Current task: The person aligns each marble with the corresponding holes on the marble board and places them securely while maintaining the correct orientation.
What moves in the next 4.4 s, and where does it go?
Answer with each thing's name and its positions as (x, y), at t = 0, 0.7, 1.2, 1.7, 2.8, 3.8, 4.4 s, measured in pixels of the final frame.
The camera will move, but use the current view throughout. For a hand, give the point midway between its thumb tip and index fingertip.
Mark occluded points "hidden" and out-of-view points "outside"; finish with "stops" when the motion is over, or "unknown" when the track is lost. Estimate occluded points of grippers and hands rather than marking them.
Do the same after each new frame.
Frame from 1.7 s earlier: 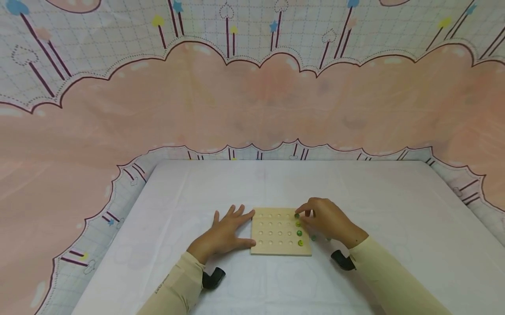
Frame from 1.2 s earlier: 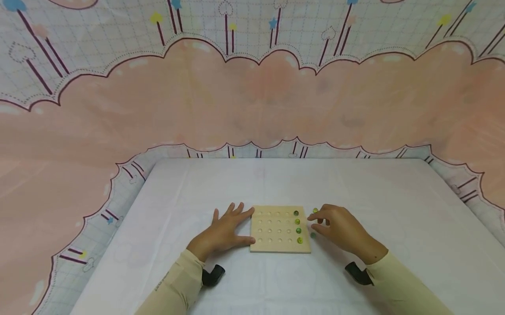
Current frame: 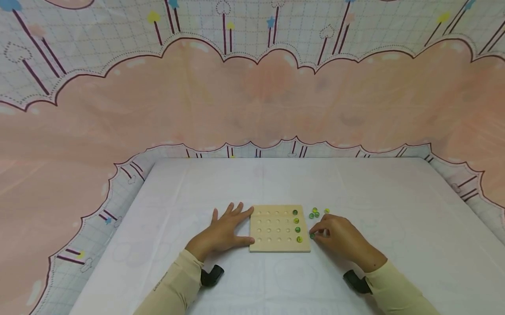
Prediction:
green glass marble: (312, 235) (312, 234) (306, 234) (294, 233) (289, 238) stops
right hand: (308, 237) (307, 235) (301, 234) (289, 234) (284, 240) (284, 241) (293, 228)

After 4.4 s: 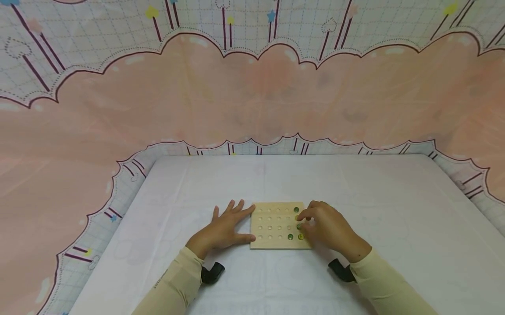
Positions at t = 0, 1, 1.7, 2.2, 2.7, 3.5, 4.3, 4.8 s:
green glass marble: (313, 213) (313, 213) (314, 215) (313, 214) (305, 215) (292, 222) (289, 226) (288, 227)
right hand: (295, 225) (308, 216) (310, 218) (308, 215) (301, 218) (287, 224) (282, 230) (284, 227)

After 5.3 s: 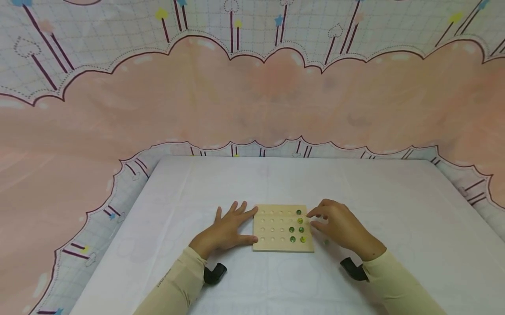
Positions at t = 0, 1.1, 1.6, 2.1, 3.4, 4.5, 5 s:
yellow glass marble: (331, 211) (331, 211) (331, 209) (331, 211) (329, 209) (315, 211) (299, 213)
right hand: (304, 222) (322, 211) (325, 210) (325, 212) (322, 211) (308, 214) (294, 217)

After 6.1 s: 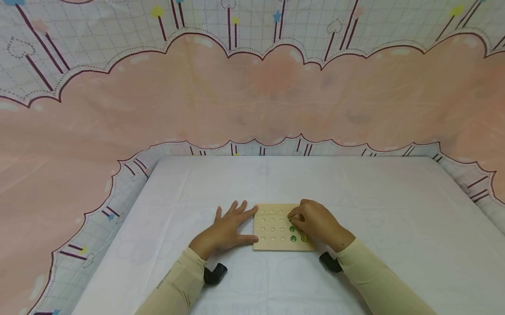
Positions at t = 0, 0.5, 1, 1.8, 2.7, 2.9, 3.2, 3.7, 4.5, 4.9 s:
yellow-green glass marble: (319, 209) (319, 209) (319, 209) (319, 209) (319, 209) (319, 209) (319, 209) (320, 209) (304, 207) (292, 207)
green glass marble: (321, 213) (321, 213) (321, 213) (321, 213) (321, 213) (321, 213) (318, 217) (311, 220) stops
right hand: (285, 220) (289, 215) (301, 209) (312, 207) (314, 209) (315, 209) (314, 211) (314, 211) (299, 208) (288, 208)

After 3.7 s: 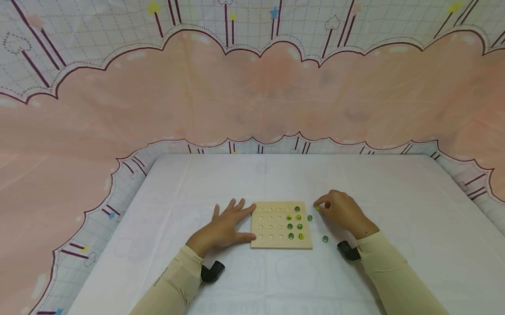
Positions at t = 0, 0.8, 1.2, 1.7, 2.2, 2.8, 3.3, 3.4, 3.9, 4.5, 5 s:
yellow-green glass marble: (317, 207) (301, 205) (290, 205) stops
right hand: (311, 209) (297, 206) (286, 206) (281, 209) (280, 209) (282, 208) (296, 209) (299, 209) (303, 213) (305, 216) (305, 217)

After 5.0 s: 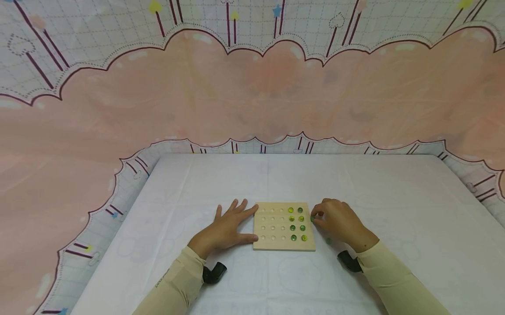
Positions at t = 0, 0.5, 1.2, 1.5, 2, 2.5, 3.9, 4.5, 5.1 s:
green glass marble: (312, 218) (313, 217) (301, 219) (294, 221) (286, 230) (284, 236) stops
right hand: (308, 219) (309, 218) (296, 221) (290, 223) (280, 232) (280, 238) (304, 234) (317, 240) (321, 242)

